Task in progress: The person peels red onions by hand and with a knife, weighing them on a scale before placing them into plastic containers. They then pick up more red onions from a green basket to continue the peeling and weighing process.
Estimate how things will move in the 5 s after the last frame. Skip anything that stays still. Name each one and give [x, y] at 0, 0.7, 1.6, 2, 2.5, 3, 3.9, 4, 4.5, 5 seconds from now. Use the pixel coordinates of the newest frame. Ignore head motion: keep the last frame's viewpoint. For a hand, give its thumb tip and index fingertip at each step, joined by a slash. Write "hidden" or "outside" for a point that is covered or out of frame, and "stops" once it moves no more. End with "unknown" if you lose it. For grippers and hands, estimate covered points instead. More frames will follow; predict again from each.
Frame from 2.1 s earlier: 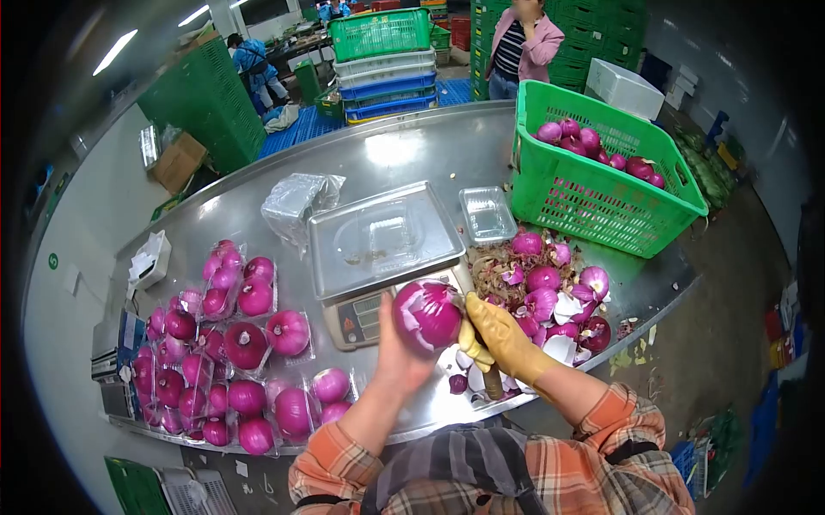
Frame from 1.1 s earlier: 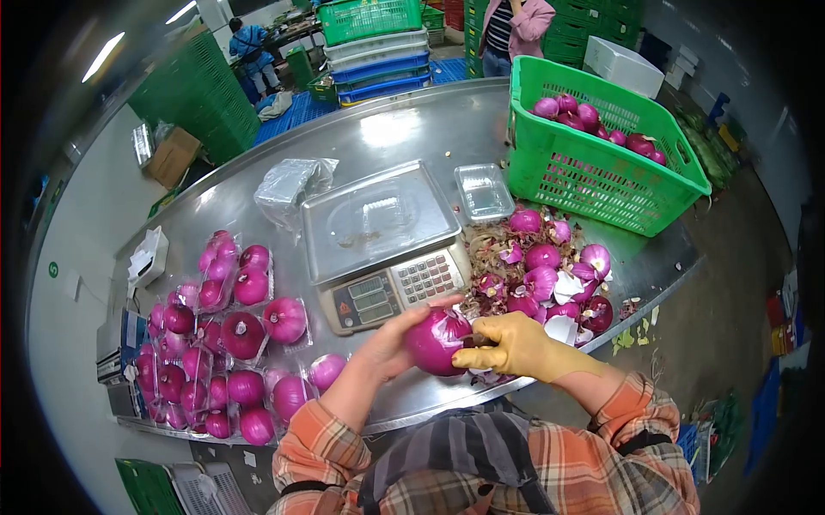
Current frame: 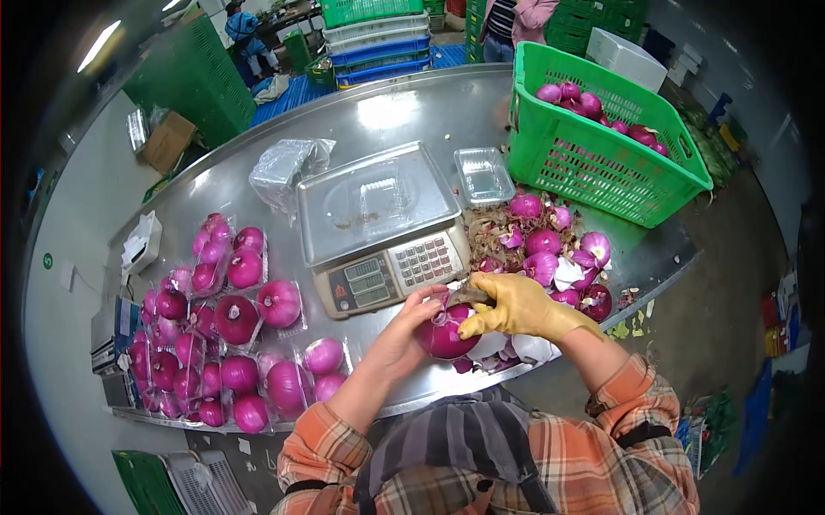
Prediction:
red onion: [447, 330] [437, 306] [425, 321] [408, 318] [430, 342] [437, 326] [417, 298] [420, 304] [414, 295] [429, 283]
curved paring knife: [469, 296] hidden [472, 309] [475, 312] [473, 312] [479, 290] [459, 345] [473, 277] [454, 305] hidden
left hand: [436, 302]/[443, 288] [430, 281]/[426, 273] [408, 291]/[435, 283] [382, 286]/[420, 287] [399, 289]/[452, 314] [409, 289]/[463, 306] [375, 271]/[428, 271] [378, 274]/[432, 274] [388, 271]/[415, 270] [398, 276]/[422, 263]
right hand: [459, 337]/[485, 306] [459, 370]/[488, 339] [462, 346]/[474, 318] [473, 357]/[490, 315] [474, 355]/[486, 315] [476, 330]/[486, 296] [472, 398]/[471, 348] [458, 323]/[460, 260] [435, 323]/[442, 299] [454, 305]/[429, 244]

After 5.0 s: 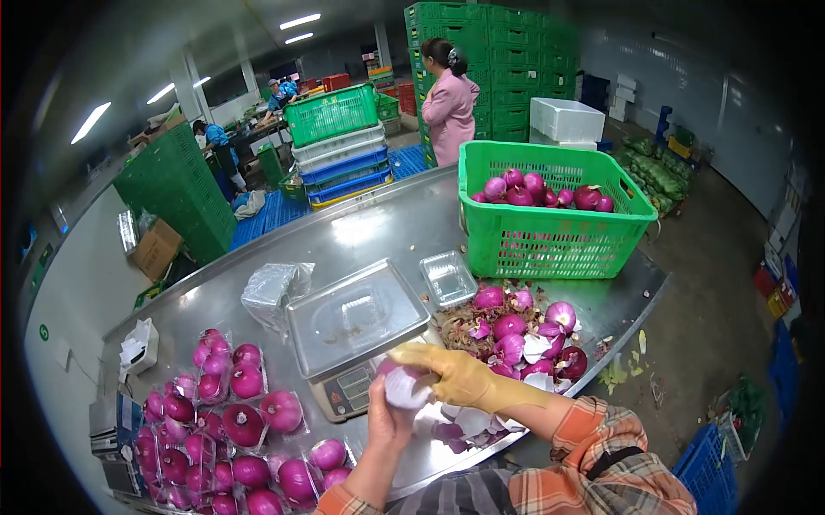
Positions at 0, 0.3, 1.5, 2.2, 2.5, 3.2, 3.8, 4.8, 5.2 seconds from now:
red onion: [400, 379] [395, 384] [221, 386] [200, 383] [199, 376] stops
curved paring knife: hidden hidden [444, 448] [378, 446] [391, 455] [533, 372] [573, 316] [580, 351] [624, 308]
left hand: [379, 377]/[397, 365] [383, 382]/[391, 370] [184, 393]/[187, 381] [176, 372]/[168, 372] [130, 360]/[125, 358] [430, 291]/[432, 287] [457, 294]/[454, 295] [361, 342]/[358, 311] [507, 201]/[506, 177]
right hand: [427, 393]/[397, 350] [426, 388]/[402, 359] [420, 409]/[414, 429] [375, 440]/[376, 454] [381, 438]/[382, 456] [531, 375]/[511, 392] [576, 320]/[564, 336] [580, 355]/[571, 373] [623, 312]/[617, 317]

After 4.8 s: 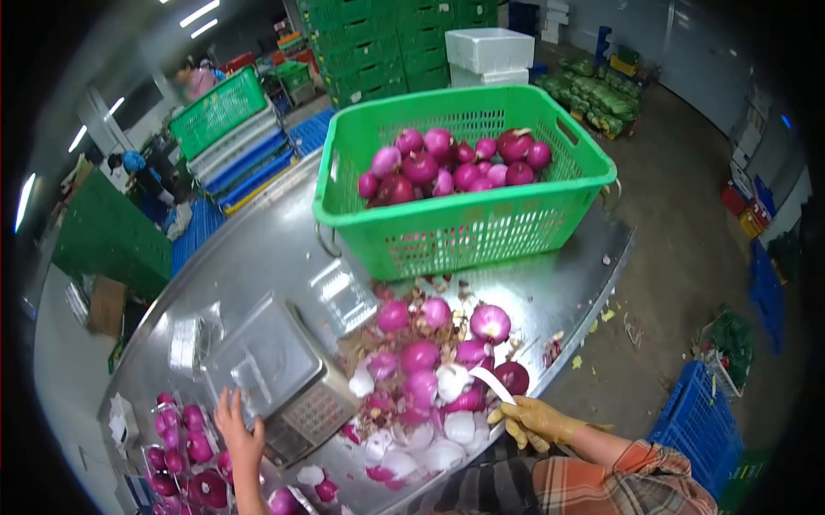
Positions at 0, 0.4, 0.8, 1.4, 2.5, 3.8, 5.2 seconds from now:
curved paring knife: [505, 397] [575, 302] [585, 301] hidden [584, 304] [419, 388] [392, 419]
red onion: [481, 187] [481, 187] [481, 187] [489, 195] [508, 130] [391, 446] [380, 450]
left hand: [252, 421]/[236, 393] [356, 221]/[347, 185] [397, 186]/[392, 174] [503, 202]/[499, 182] [544, 103]/[493, 107] [419, 461]/[361, 431] [387, 467]/[354, 440]
right hand: [504, 405]/[496, 422] [574, 311]/[566, 316] [582, 310]/[574, 312] [578, 295]/[569, 300] [584, 309]/[576, 306] [432, 394]/[405, 377] [415, 421]/[381, 417]

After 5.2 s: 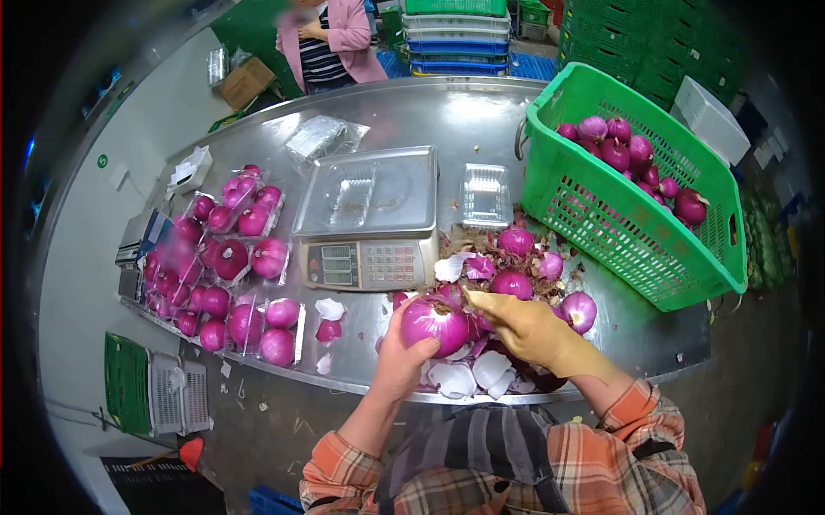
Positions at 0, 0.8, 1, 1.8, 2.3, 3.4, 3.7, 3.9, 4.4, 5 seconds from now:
curved paring knife: [474, 305] [502, 300] [525, 314] [478, 327] [445, 329] [443, 322] [451, 332] [452, 323] [453, 332] [447, 398]
red onion: [433, 326] [452, 325] [399, 334] [417, 326] [415, 329] [408, 327] [411, 328] [411, 334] [415, 334] [407, 325]
left hand: [436, 340]/[421, 299] [461, 351]/[431, 292] [353, 326]/[413, 306] [388, 315]/[406, 297] [388, 318]/[401, 302] [384, 318]/[392, 301] [389, 321]/[395, 301] [400, 331]/[402, 299] [407, 332]/[404, 301] [378, 311]/[408, 297]
right hand: [489, 323]/[470, 295] [482, 323]/[471, 302] [527, 303]/[502, 329] [484, 338]/[480, 321] [458, 342]/[454, 331] [432, 335]/[449, 325] [432, 351]/[452, 337] [439, 341]/[463, 324] [437, 350]/[462, 338] [438, 427]/[468, 396]

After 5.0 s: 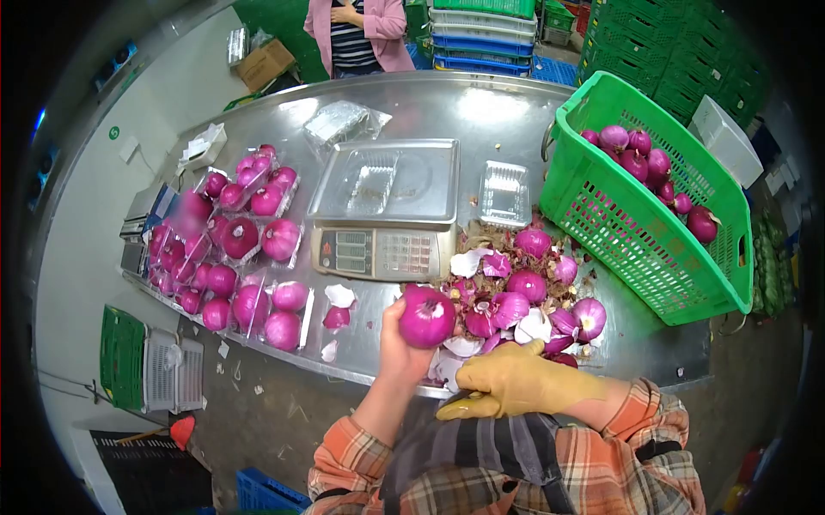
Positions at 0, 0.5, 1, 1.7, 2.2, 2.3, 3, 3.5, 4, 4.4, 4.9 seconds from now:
curved paring knife: [464, 394] [465, 321] [475, 327] [461, 308] [455, 366] [458, 337] hidden hidden [484, 281] [485, 294] [487, 289]
red onion: [425, 317] [426, 321] [439, 322] [420, 302] [421, 292] [417, 293] [424, 275] [451, 286] [446, 284] [449, 289] [451, 272]
left hand: [398, 300]/[428, 289] [411, 315]/[420, 290] [424, 307]/[444, 285] [404, 296]/[400, 269] [405, 285]/[404, 268] [388, 279]/[405, 264] [411, 283]/[406, 262] [427, 264]/[446, 259] [420, 265]/[432, 250] [438, 277]/[439, 251] [447, 267]/[440, 243]
right hand: [454, 423]/[484, 392] [448, 344]/[466, 330] [457, 341]/[462, 332] [436, 325]/[453, 319] [440, 387]/[468, 363] [445, 372]/[464, 339] [451, 324]/[456, 306] [477, 318]/[488, 312] [465, 298]/[483, 298] [465, 307]/[476, 309] [472, 373]/[501, 349]

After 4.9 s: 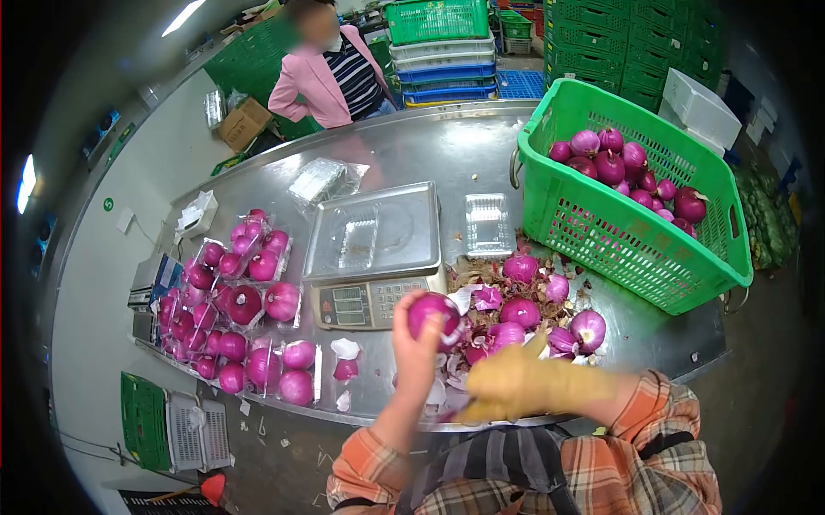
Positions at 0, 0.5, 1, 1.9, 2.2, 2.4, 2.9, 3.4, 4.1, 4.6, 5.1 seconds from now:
curved paring knife: [469, 331] [471, 326] [476, 340] [481, 259] [486, 273] [489, 291] [496, 351] [497, 369] [480, 351] stops
red onion: [433, 321] [433, 332] [445, 343] [457, 269] [458, 270] [455, 296] [453, 348] [458, 368] [449, 352] [441, 334] [451, 344]
left hand: [428, 318]/[420, 295] [407, 314]/[421, 299] [426, 316]/[445, 311] [450, 260]/[458, 258] [452, 262]/[460, 257] [451, 292]/[451, 274] [425, 317]/[468, 319] [436, 333]/[473, 337] [415, 332]/[430, 319] [412, 321]/[433, 314] [427, 323]/[445, 317]
right hand: [462, 412]/[490, 384] [454, 353]/[474, 338] [459, 360]/[482, 354] [466, 257]/[482, 273] [468, 272]/[487, 291] [469, 296]/[492, 309] [488, 384]/[490, 355] [485, 396]/[491, 373] [464, 375]/[481, 359] [461, 433]/[481, 402] [468, 377]/[485, 350]

